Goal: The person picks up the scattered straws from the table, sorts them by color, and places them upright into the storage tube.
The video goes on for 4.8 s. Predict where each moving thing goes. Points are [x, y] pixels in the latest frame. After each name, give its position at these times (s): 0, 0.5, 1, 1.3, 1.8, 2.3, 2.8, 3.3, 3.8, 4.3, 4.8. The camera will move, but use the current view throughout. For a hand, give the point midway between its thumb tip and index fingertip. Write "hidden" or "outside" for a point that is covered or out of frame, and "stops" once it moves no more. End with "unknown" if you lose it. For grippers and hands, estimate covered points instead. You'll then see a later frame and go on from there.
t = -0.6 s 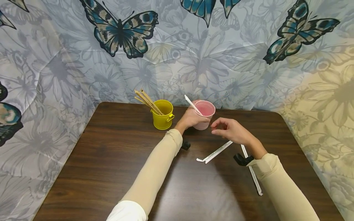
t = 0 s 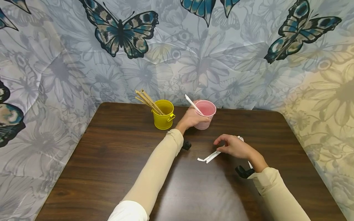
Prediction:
white wrapped straw with bent tip: [218, 150] [218, 149] [218, 150] [217, 146] [219, 134] [215, 107] [207, 95] [198, 95] [198, 99] [198, 105] [198, 105]
right hand: [221, 148] [221, 151] [221, 154] [220, 149] [221, 135] [218, 107] [208, 91] [202, 95] [202, 99] [204, 100] [214, 114]

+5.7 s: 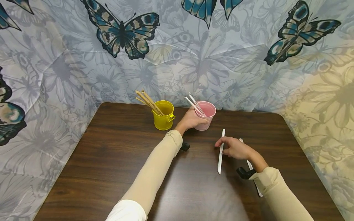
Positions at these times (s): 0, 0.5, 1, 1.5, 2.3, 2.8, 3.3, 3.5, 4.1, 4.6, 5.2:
white paper-wrapped straw: [221, 151] [221, 151] [221, 151] [216, 151] [219, 137] [215, 113] [206, 91] [202, 89] [199, 96] [196, 107] [196, 107]
right hand: [225, 150] [223, 152] [224, 153] [221, 152] [220, 138] [217, 112] [209, 90] [204, 88] [202, 92] [215, 99] [244, 129]

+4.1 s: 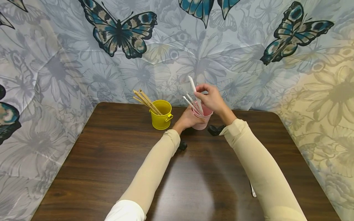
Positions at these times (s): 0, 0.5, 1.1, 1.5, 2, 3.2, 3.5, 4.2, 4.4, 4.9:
white paper-wrapped straw: [196, 95] [194, 106] stops
white paper-wrapped straw: [252, 188] [252, 188] [252, 188] [252, 188] [246, 166] [235, 143] [224, 134] [211, 96] [209, 93] [203, 97]
right hand: [200, 92] [212, 98] [241, 128] [249, 143] [253, 156] [243, 131] [238, 120] [225, 88] [219, 84] [209, 88]

